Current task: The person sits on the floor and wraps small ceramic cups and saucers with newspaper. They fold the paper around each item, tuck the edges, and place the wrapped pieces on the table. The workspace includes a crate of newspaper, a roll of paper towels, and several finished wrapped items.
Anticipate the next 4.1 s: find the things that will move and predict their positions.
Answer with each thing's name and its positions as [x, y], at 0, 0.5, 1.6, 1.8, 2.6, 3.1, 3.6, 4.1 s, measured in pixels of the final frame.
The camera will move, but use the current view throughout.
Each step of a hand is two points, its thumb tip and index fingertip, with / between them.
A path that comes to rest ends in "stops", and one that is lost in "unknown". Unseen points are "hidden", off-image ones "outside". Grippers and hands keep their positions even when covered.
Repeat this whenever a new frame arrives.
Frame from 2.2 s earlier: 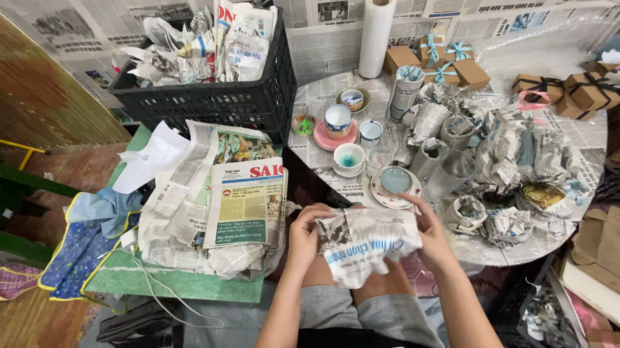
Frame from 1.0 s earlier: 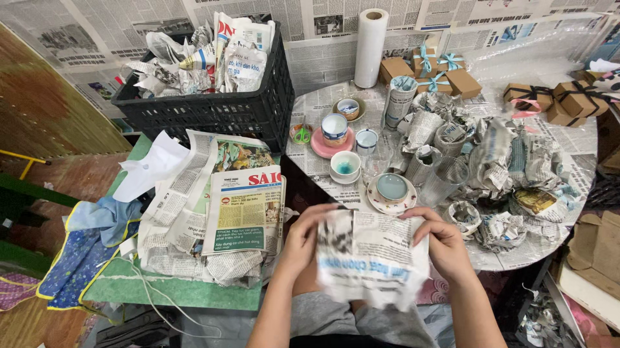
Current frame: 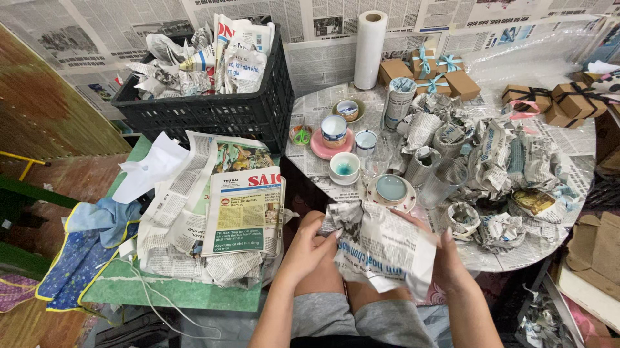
newspaper sheet with blue headline: [380, 246] [362, 249] [371, 239] [364, 226] [372, 234] [377, 229] [379, 228] [375, 233]
left hand: [336, 236]/[336, 222] [342, 248]/[332, 210] [332, 210]/[326, 210] [327, 211]/[311, 200] [334, 222]/[312, 200] [340, 240]/[338, 208] [328, 225]/[328, 217] [341, 222]/[339, 215]
right hand: [447, 236]/[397, 217] [391, 260]/[388, 247] [401, 240]/[405, 217] [404, 232]/[418, 206] [407, 232]/[431, 202] [410, 244]/[411, 214] [417, 234]/[416, 224] [412, 227]/[411, 218]

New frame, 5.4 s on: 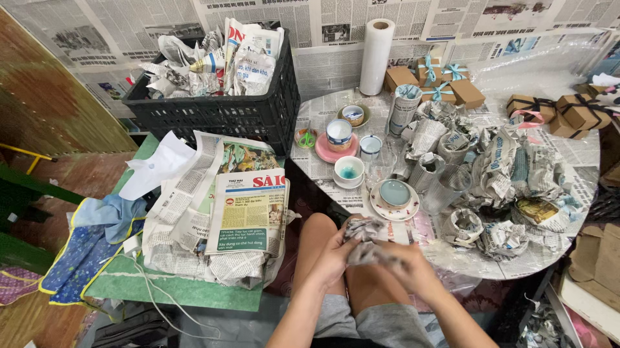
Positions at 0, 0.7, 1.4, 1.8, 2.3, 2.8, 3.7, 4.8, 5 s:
newspaper sheet with blue headline: [368, 244] [374, 243] [304, 189] [268, 117] [246, 74] [248, 78] [251, 82] stops
left hand: [356, 236]/[363, 229] [369, 255]/[370, 251] [302, 184]/[296, 183] [260, 114]/[257, 113] [262, 96]/[256, 89] [260, 92]/[257, 85] [331, 165]/[330, 156] [399, 149]/[398, 139] [416, 146]/[412, 141]
right hand: [377, 261]/[369, 249] [373, 229]/[365, 225] [316, 177]/[316, 166] [281, 109]/[283, 108] [264, 78]/[263, 66] [304, 77]/[304, 74] [329, 139]/[339, 110] [418, 128]/[434, 117] [419, 131]/[429, 128]

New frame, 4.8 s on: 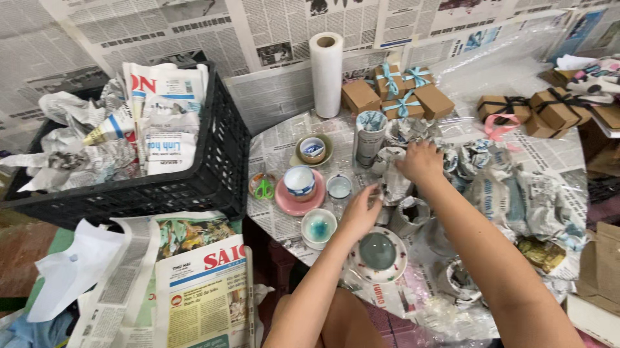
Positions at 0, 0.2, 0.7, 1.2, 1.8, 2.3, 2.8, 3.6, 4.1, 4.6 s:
newspaper sheet with red headline: [392, 174] [398, 173] [405, 158] [387, 252] outside outside outside outside outside [314, 346]
left hand: [379, 201]/[375, 186] [399, 190]/[392, 181] [387, 187]/[380, 173] [372, 275]/[342, 247] outside/[355, 331] outside/[345, 341] outside/[348, 344] outside/[335, 341] outside outside/[294, 327]
right hand: [396, 164]/[414, 147] [399, 165]/[409, 158] [409, 142]/[416, 139] [420, 240]/[417, 246] outside outside outside outside outside outside/[412, 340]

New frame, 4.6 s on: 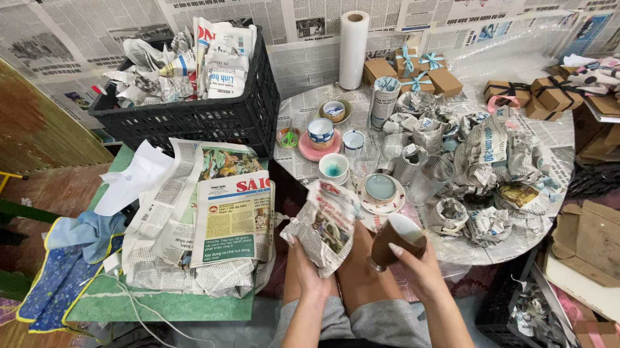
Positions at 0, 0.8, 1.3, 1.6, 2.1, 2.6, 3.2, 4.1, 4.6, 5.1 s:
newspaper sheet with red headline: [323, 228] [343, 221] [337, 214] [330, 206] [340, 204] [332, 208] [350, 244] [359, 255] [364, 261] [364, 226]
brown ceramic cup: [397, 242] [401, 162] [360, 109] [359, 122] stops
left hand: [293, 240]/[307, 223] [315, 226]/[317, 224] [313, 210]/[310, 213] [310, 206]/[310, 212] [313, 204]/[318, 201] [309, 209]/[318, 206] [286, 241]/[311, 228] [302, 246]/[303, 243] [318, 248]/[320, 242] [300, 237]/[299, 232]
right hand: [395, 248]/[397, 228] [388, 176]/[413, 147] [351, 118]/[367, 97] [352, 131]/[367, 112] [353, 118]/[373, 99] [360, 209]/[355, 168] [394, 229]/[396, 226] [410, 242]/[406, 240] [412, 236]/[412, 232] [402, 238]/[386, 229]

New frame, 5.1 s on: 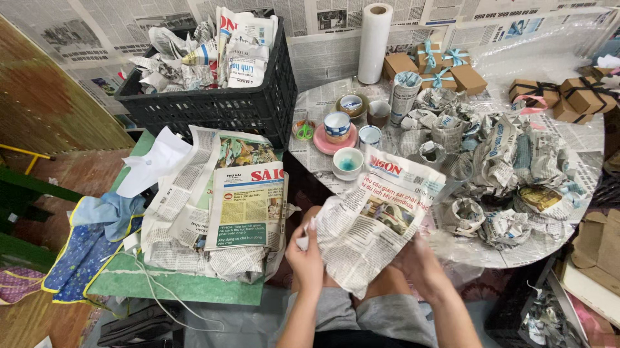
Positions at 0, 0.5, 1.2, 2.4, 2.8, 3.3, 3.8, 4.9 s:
newspaper sheet with red headline: [376, 220] [373, 236] [370, 260] [375, 248] [376, 239] [379, 246] [370, 258] [357, 244]
left hand: [312, 228]/[311, 223] [316, 236]/[315, 225] [329, 219]/[337, 219] [338, 225]/[323, 194] [344, 229]/[317, 191] [337, 234]/[342, 236] [353, 267]/[356, 240] [338, 224]/[352, 220]
right hand: [414, 234]/[398, 225] [403, 238]/[396, 233] [415, 253]/[403, 238] [410, 234]/[409, 211] [404, 234]/[402, 236] [418, 244]/[411, 241] [411, 239]/[400, 245] [364, 248]/[344, 237]

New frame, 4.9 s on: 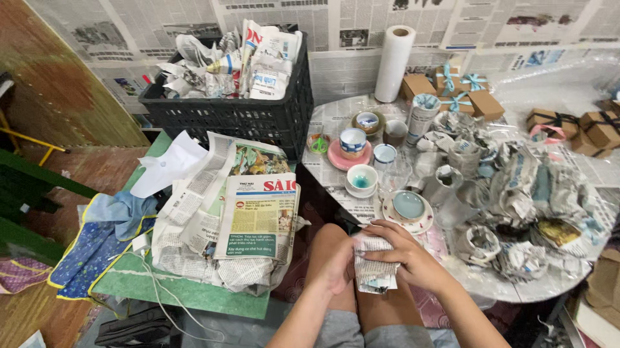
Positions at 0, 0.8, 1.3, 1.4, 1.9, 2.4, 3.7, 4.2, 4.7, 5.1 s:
newspaper sheet with red headline: [374, 263] [298, 158] [265, 62] [263, 69] [264, 78] [271, 80] stops
small round newspaper-wrapped cup: [478, 245] [478, 245] [478, 245] [478, 245] [478, 245] [478, 245] [448, 253] [406, 252] [383, 249] [388, 254]
left hand: [354, 239]/[368, 237] [289, 151]/[272, 141] [278, 92]/[272, 75] [277, 97]/[270, 82] [279, 98]/[271, 92] [329, 150]/[324, 124] [447, 243]/[440, 233] [404, 246]/[393, 225] [382, 245]/[368, 223] [380, 252]/[374, 229]
right hand: [382, 268]/[362, 255] [310, 174]/[326, 156] [281, 78]/[284, 68] [278, 81]/[277, 68] [280, 91]/[274, 82] [336, 160]/[336, 142] [446, 268]/[453, 260] [423, 256]/[440, 232] [408, 263]/[407, 244] [418, 260]/[413, 249]

